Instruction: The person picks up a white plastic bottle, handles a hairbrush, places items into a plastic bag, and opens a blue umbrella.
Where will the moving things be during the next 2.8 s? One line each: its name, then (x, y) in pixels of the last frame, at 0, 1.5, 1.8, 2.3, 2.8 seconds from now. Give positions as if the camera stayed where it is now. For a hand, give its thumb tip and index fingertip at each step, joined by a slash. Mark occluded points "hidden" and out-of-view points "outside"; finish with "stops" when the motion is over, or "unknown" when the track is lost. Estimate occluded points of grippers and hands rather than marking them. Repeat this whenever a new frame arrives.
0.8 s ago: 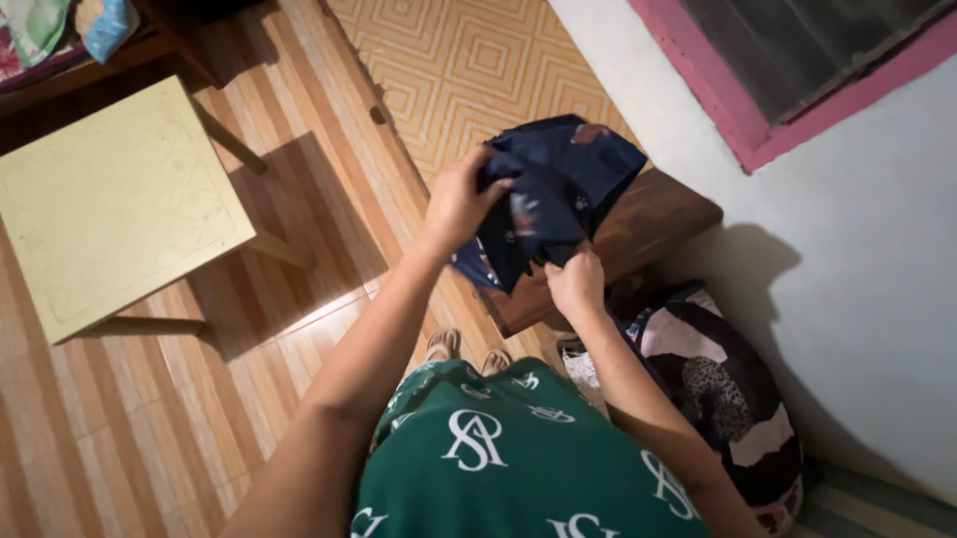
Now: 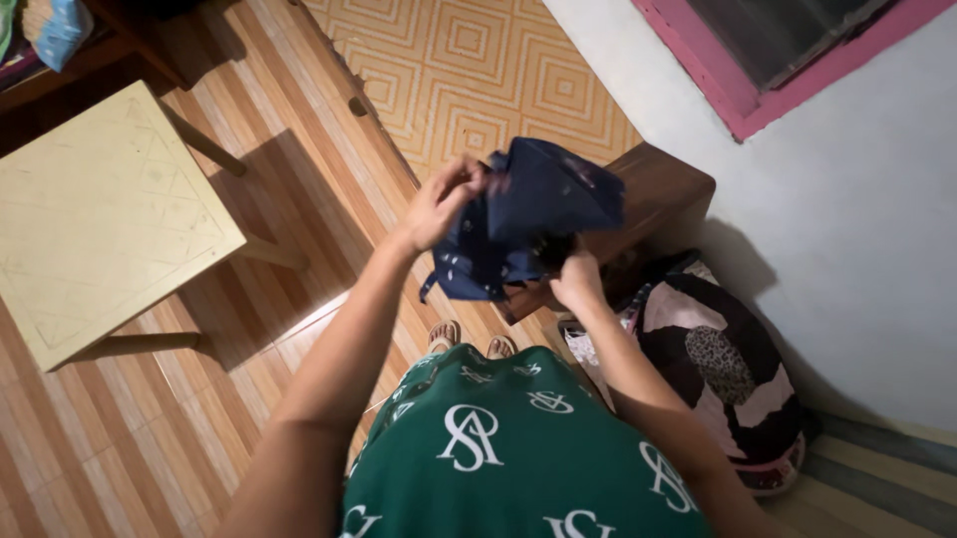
navy blue folding umbrella: (523, 217) (380, 165) (371, 163) (384, 131) (498, 115)
left hand: (487, 182)/(487, 176) (341, 147)/(366, 137) (342, 142)/(350, 143) (349, 105)/(361, 101) (483, 75)/(489, 78)
right hand: (542, 254)/(563, 233) (536, 301)/(539, 307) (551, 290)/(565, 280) (556, 290)/(559, 276) (612, 329)/(621, 319)

